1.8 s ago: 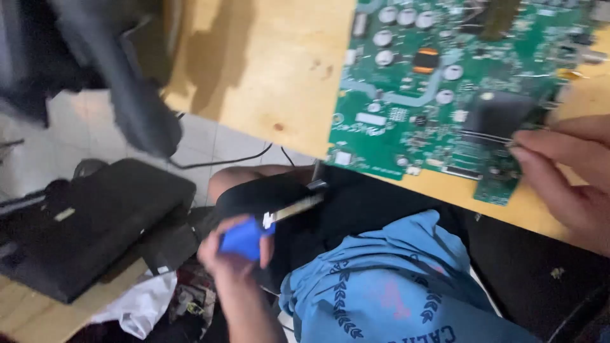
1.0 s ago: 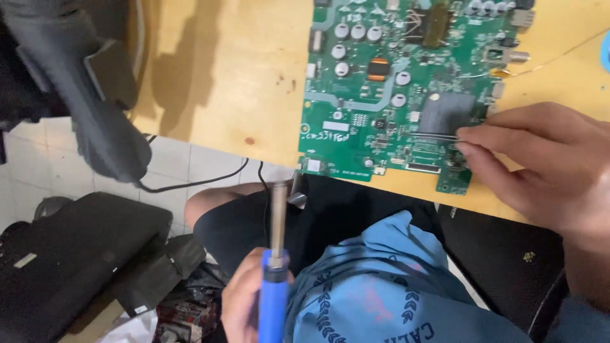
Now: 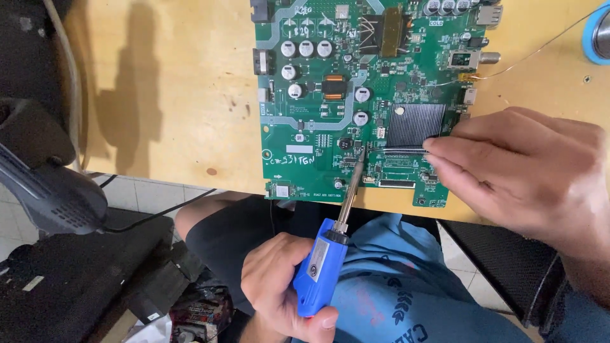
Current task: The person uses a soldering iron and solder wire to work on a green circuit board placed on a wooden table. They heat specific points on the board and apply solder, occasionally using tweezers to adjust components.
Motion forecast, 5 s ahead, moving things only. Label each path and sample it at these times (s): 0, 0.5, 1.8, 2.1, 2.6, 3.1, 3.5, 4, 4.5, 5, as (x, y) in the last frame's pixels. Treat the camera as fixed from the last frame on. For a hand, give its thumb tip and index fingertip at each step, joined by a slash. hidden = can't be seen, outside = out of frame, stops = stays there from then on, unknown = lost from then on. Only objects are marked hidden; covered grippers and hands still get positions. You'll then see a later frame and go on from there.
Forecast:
blue-handled soldering iron: (336, 237) (338, 236) (337, 234) (336, 234) (337, 234) (334, 236) (337, 235) (339, 235) (326, 247) (331, 236)
left hand: (330, 318)/(318, 255) (334, 312)/(320, 252) (331, 313)/(320, 253) (331, 313)/(319, 252) (333, 312)/(320, 252) (329, 316)/(317, 253) (332, 314)/(319, 252) (338, 310)/(323, 252) (317, 330)/(311, 259) (326, 316)/(317, 254)

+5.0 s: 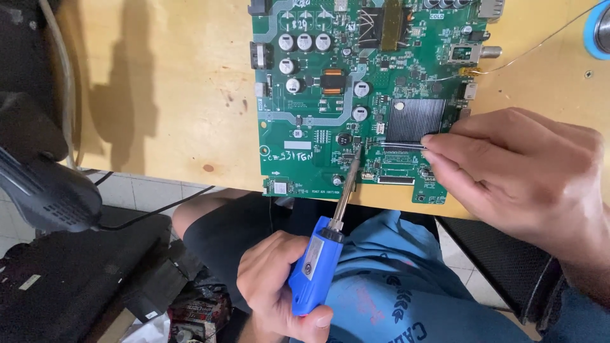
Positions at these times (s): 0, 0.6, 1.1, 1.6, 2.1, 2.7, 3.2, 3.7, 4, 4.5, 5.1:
blue-handled soldering iron: (331, 235) (336, 233) (336, 232) (336, 232) (326, 239) (323, 246) (352, 238) (348, 236) (350, 235) (343, 237) (343, 236)
metal tweezers: (417, 145) (418, 145) (418, 145) (418, 145) (419, 145) (422, 142) (431, 133) (430, 133) (430, 132) (429, 136) (425, 139)
left hand: (326, 316)/(316, 253) (331, 313)/(319, 249) (331, 310)/(319, 250) (330, 310)/(318, 251) (315, 325)/(312, 252) (315, 334)/(308, 257) (356, 318)/(332, 254) (356, 313)/(331, 252) (356, 312)/(332, 251) (349, 315)/(327, 255) (349, 310)/(328, 252)
right hand: (433, 159)/(433, 146) (434, 157)/(433, 146) (433, 158)/(431, 146) (433, 159)/(433, 146) (434, 159)/(434, 146) (435, 158)/(436, 145) (442, 137)/(446, 133) (442, 135)/(446, 130) (442, 134)/(446, 132) (438, 137)/(443, 135) (437, 139)/(441, 137)

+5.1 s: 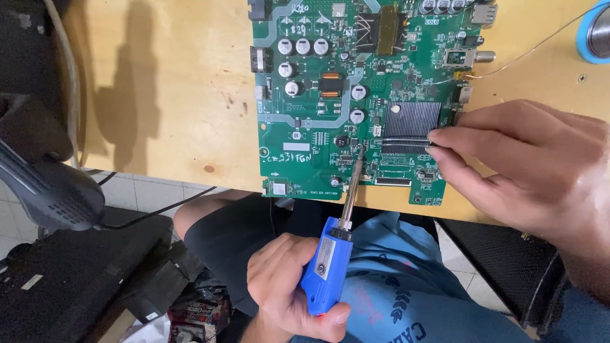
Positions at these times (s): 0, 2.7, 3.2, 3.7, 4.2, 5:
blue-handled soldering iron: (341, 235) (291, 263) (191, 335) (234, 294) (264, 270) (281, 258)
metal tweezers: (423, 140) hidden (337, 101) (264, 159) (313, 162) (347, 167)
left hand: (346, 307)/(327, 251) (288, 294)/(269, 233) outside/(184, 330) outside/(249, 293) outside/(273, 283) (270, 330)/(278, 270)

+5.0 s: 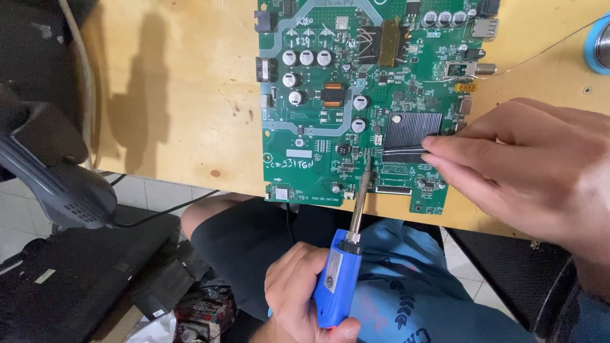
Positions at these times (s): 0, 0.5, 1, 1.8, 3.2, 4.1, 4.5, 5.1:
left hand: (355, 326)/(339, 261) (352, 319)/(340, 258) (346, 318)/(337, 260) (346, 316)/(336, 256) (344, 317)/(335, 258) (340, 319)/(333, 255) (342, 317)/(337, 255) (337, 319)/(334, 254)

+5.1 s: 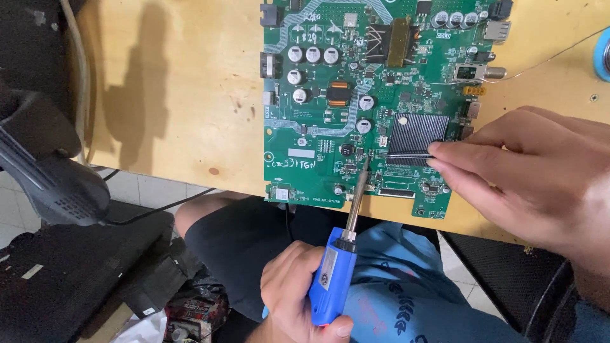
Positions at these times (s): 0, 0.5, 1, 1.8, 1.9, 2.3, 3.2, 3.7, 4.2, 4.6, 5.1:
blue-handled soldering iron: (346, 246) (345, 248) (344, 249) (345, 248) (347, 248) (352, 247) (322, 258) (331, 256) (342, 246) stops
left hand: (344, 326)/(337, 258) (345, 328)/(337, 258) (344, 330)/(336, 260) (343, 328)/(334, 259) (344, 329)/(337, 259) (350, 327)/(340, 260) (312, 340)/(315, 270) (325, 336)/(321, 263) (341, 325)/(335, 259) stops
right hand: (445, 173)/(436, 148) (442, 172)/(434, 148) (443, 171)/(436, 150) (441, 166)/(437, 148) (443, 172)/(440, 148) (444, 172)/(438, 145) (440, 171)/(434, 151) (438, 172)/(434, 151) (452, 191)/(437, 151) stops

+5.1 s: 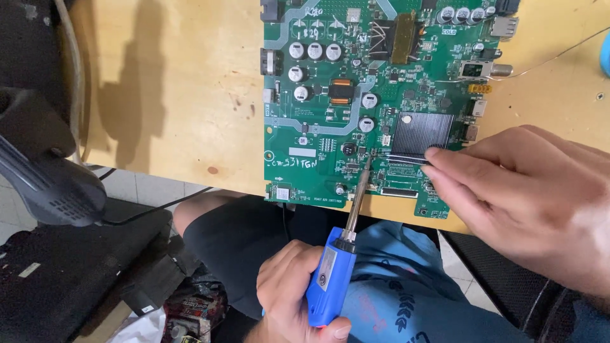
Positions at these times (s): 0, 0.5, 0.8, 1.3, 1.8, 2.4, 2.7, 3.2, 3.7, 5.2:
blue-handled soldering iron: (345, 246) (345, 245) (345, 245) (345, 244) (344, 244) (351, 246) (350, 244) (345, 249) (346, 243) (216, 304)
metal tweezers: (421, 159) (427, 160) (425, 160) (422, 159) (421, 158) (421, 159) (421, 159) (421, 158) (421, 159) (493, 140)
left hand: (344, 328)/(335, 259) (343, 327)/(336, 257) (345, 326)/(337, 256) (344, 325)/(337, 256) (342, 326)/(335, 257) (350, 328)/(338, 260) (350, 326)/(339, 258) (346, 329)/(332, 259) (345, 324)/(336, 257) (217, 319)/(250, 302)
right hand: (453, 188)/(442, 152) (451, 192)/(440, 155) (457, 202)/(436, 157) (451, 190)/(434, 149) (453, 195)/(436, 152) (453, 192)/(435, 148) (450, 189)/(436, 151) (458, 199)/(440, 151) (454, 197)/(434, 152) (474, 152)/(473, 128)

